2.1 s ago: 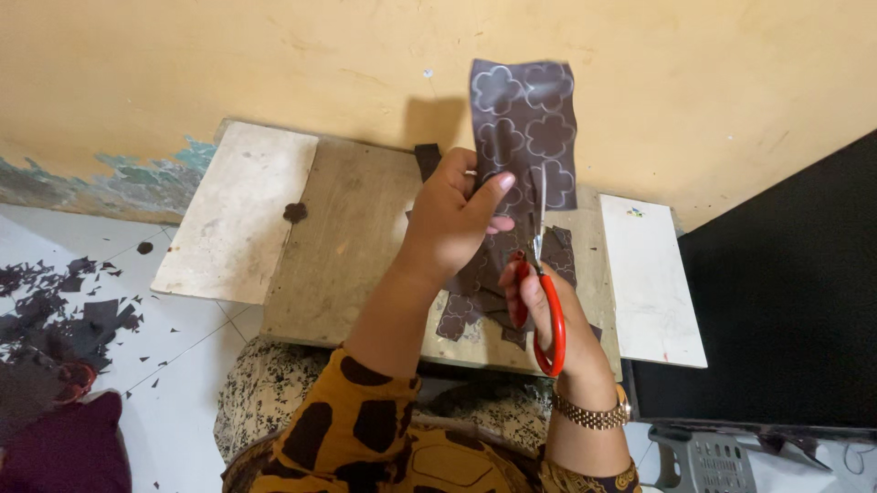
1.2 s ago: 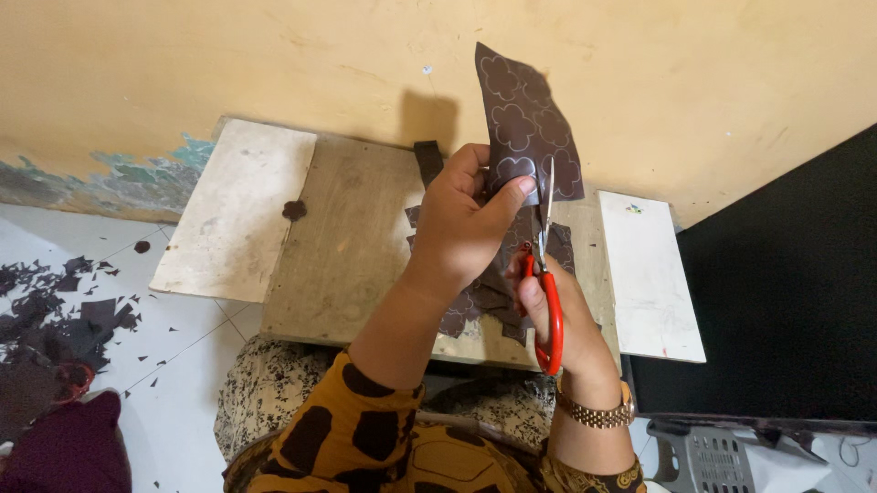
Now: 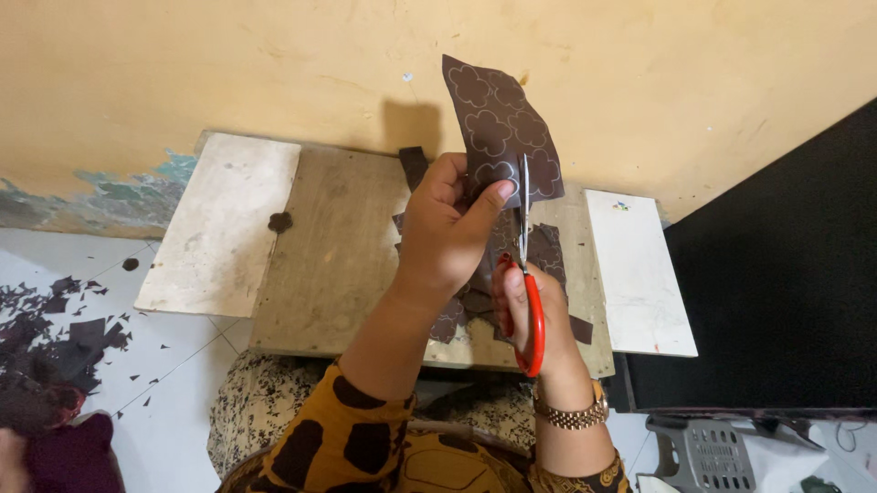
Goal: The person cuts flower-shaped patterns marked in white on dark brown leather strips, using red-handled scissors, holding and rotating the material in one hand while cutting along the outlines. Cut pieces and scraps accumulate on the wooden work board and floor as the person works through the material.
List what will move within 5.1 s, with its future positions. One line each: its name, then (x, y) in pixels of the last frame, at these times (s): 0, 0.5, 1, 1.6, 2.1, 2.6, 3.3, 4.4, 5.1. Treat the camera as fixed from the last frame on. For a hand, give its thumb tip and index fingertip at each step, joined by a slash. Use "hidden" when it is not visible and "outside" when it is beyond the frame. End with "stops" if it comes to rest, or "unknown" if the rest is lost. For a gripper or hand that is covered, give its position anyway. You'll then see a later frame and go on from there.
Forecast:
red-handled scissors: (523, 264) (520, 265) (504, 274) (510, 275) (511, 276) (523, 273) (518, 270) (504, 274) (512, 274)
wide brown leather piece with flower outlines: (503, 133) (497, 134) (495, 138) (504, 144) (502, 146) (524, 157) (512, 154) (495, 176) (506, 182)
left hand: (506, 186)/(497, 171) (500, 185)/(492, 169) (472, 162)/(471, 169) (479, 169)/(477, 168) (474, 166)/(475, 167) (496, 174)/(490, 189) (484, 175)/(493, 192) (476, 165)/(476, 168) (485, 170)/(489, 164)
right hand: (514, 271)/(499, 300) (507, 269)/(498, 300) (490, 284)/(482, 304) (501, 285)/(486, 306) (495, 280)/(493, 312) (518, 280)/(493, 303) (507, 275)/(497, 308) (496, 278)/(481, 314) (503, 275)/(488, 308)

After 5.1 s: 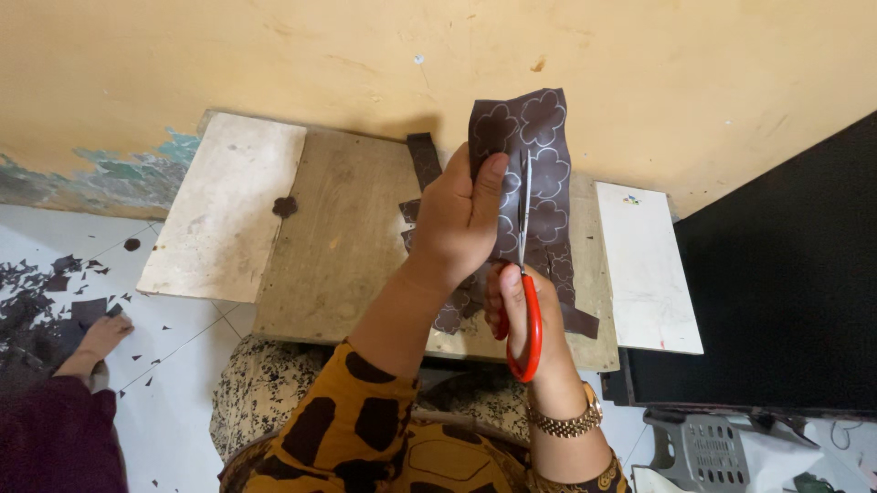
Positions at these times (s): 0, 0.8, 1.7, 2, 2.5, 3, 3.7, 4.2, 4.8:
red-handled scissors: (521, 267) (526, 268) (518, 267) (521, 265) (526, 266) (531, 264) (534, 265) (531, 263) (540, 267)
wide brown leather piece with flower outlines: (519, 173) (518, 173) (509, 176) (515, 187) (523, 187) (529, 196) (530, 206) (521, 207) (531, 211)
left hand: (498, 159)/(502, 154) (499, 154)/(505, 158) (499, 190)/(499, 195) (506, 197)/(504, 200) (510, 196)/(512, 200) (519, 204)/(521, 203) (517, 181)/(520, 183) (494, 175)/(509, 193) (510, 194)/(519, 211)
right hand: (512, 268)/(494, 300) (514, 273)/(504, 306) (511, 271)/(493, 303) (516, 268)/(497, 301) (517, 269)/(508, 306) (523, 265)/(507, 302) (529, 268)/(512, 299) (525, 264)/(517, 306) (512, 278)/(512, 300)

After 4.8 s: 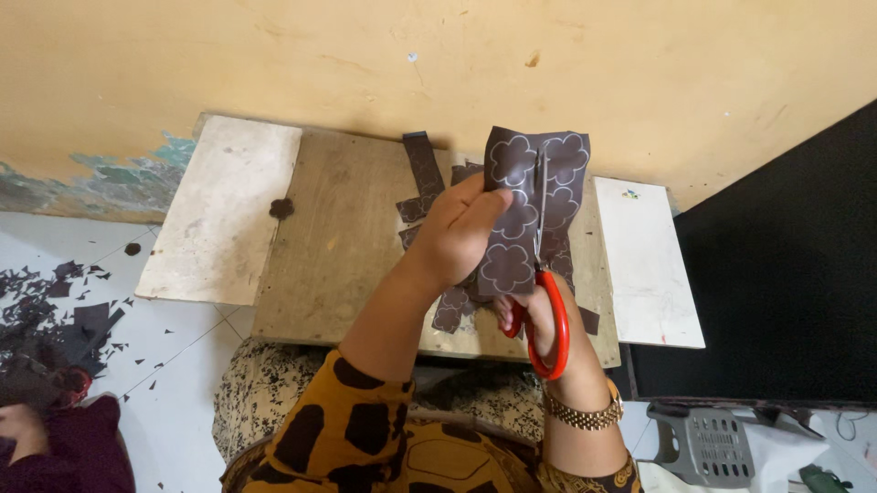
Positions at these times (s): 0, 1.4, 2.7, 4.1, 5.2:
red-handled scissors: (539, 264) (531, 266) (527, 260) (524, 261) (511, 260)
wide brown leather piece with flower outlines: (528, 208) (520, 210) (513, 226) (493, 233) (467, 241)
left hand: (506, 192)/(516, 209) (507, 178)/(513, 186) (504, 178)/(509, 194) (510, 196)/(503, 204) (494, 201)/(487, 210)
right hand: (510, 276)/(510, 298) (504, 266)/(496, 298) (502, 269)/(490, 291) (503, 273)/(501, 291) (490, 272)/(496, 294)

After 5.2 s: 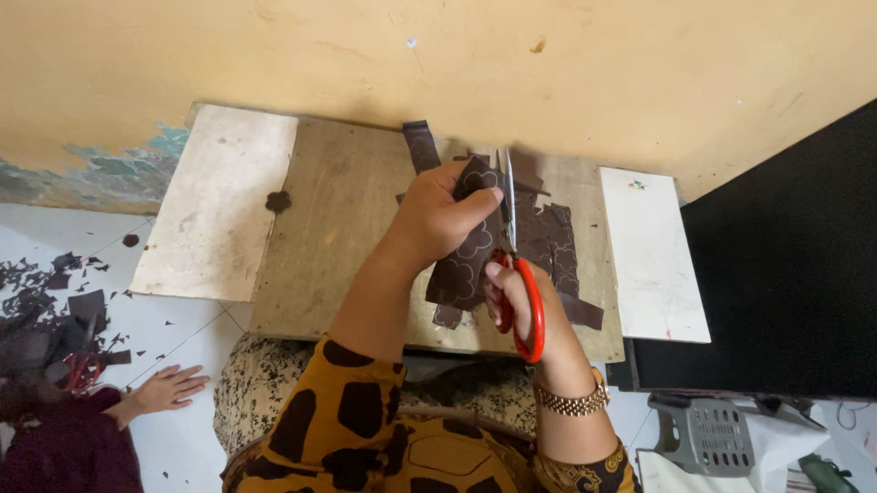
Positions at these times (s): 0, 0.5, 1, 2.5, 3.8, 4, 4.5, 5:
red-handled scissors: (514, 255) (503, 258) (510, 247) (562, 269) (539, 267) (540, 267) (599, 268) (578, 272)
wide brown leather piece with flower outlines: (469, 238) (461, 243) (470, 236) (430, 220) (341, 221) stops
pile of brown leather strips: (530, 233) (530, 233) (530, 233) (530, 233) (485, 223) (472, 230) (457, 231) (455, 230)
left hand: (497, 195)/(490, 203) (486, 206)/(487, 205) (488, 198)/(490, 202) (417, 218)/(408, 199) (497, 291)/(503, 235) (463, 256)/(465, 226) (459, 284)/(448, 252) (476, 247)/(483, 213)
right hand: (492, 267)/(498, 289) (485, 270)/(487, 291) (495, 247)/(496, 280) (545, 271)/(555, 286) (530, 277)/(544, 287) (530, 275)/(544, 288) (577, 268)/(579, 284) (566, 280)/(576, 286)

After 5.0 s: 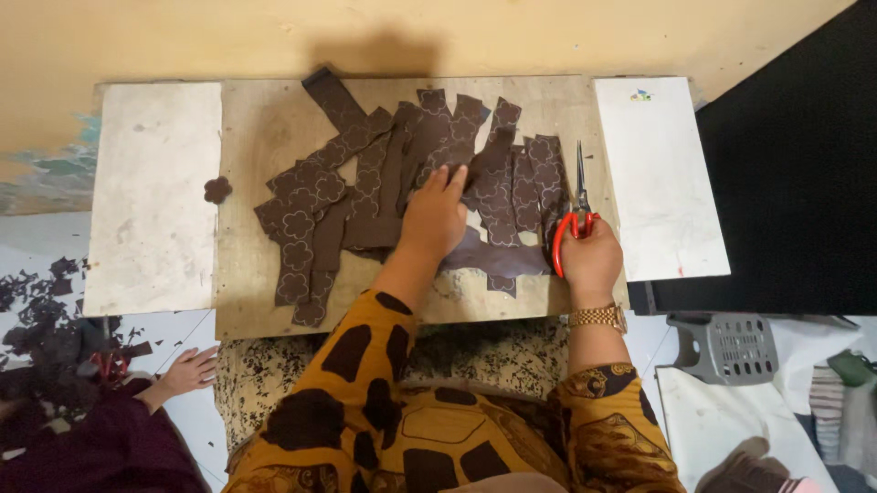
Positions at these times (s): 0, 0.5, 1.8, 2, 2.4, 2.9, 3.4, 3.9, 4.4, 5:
red-handled scissors: (580, 210) (580, 209) (590, 207) (589, 207) (588, 211) (584, 212) (604, 210) (586, 213) (579, 212) (630, 146)
long brown leather strip with dark edge: (337, 104) (337, 104) (337, 104) (337, 104) (337, 104) (337, 104) (337, 104) (350, 139) (390, 190) (298, 263)
small brown flower cutout: (217, 190) (217, 190) (217, 190) (222, 189) (234, 186) (248, 182) (237, 197) stops
pile of brown leather strips: (428, 192) (421, 195) (500, 192) (500, 192) (500, 192) (500, 192) (503, 192) (492, 213) stops
left hand: (462, 199)/(465, 159) (434, 191)/(406, 155) (399, 170)/(349, 146) (263, 163)/(210, 143) (238, 175)/(238, 167) (278, 179)/(233, 147) (503, 268)/(461, 204) (439, 154)/(414, 110) (419, 214)/(398, 189) (448, 151)/(469, 127)
right hand: (566, 220)/(578, 224) (567, 222)/(579, 227) (575, 217)/(591, 225) (576, 219)/(592, 225) (576, 221)/(593, 222) (575, 225)/(588, 229) (582, 217)/(597, 230) (569, 222)/(580, 231) (563, 222)/(577, 229) (596, 147)/(593, 165)

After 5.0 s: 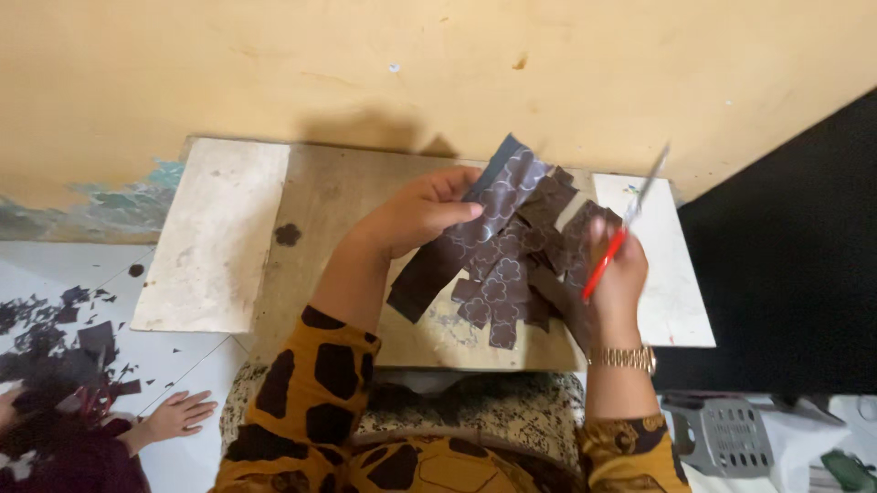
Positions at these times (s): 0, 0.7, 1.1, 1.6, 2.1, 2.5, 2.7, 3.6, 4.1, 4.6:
red-handled scissors: (625, 226) (647, 197) (634, 223) (599, 235) (638, 246) (622, 245) (566, 260) (533, 271) stops
long brown leather strip with dark edge: (466, 230) (502, 210) (419, 219) (425, 221) (524, 247) (498, 270) (482, 272) (496, 299) (494, 300) (485, 297)
left hand: (476, 213)/(494, 196) (522, 248)/(543, 203) (499, 212)/(509, 166) (499, 210)/(503, 196) (519, 285)/(501, 292) (517, 244)/(527, 241) (503, 212)/(504, 208) (520, 218)/(521, 219) (516, 218)/(520, 214) (511, 218)/(513, 219)
right hand: (596, 224)/(593, 239) (567, 202)/(588, 204) (562, 228)/(583, 230) (545, 237)/(556, 240) (565, 250)/(589, 247) (553, 255)/(572, 254) (518, 276)/(523, 274) (523, 288)/(496, 285) (520, 281)/(490, 296) (519, 283)/(505, 311)

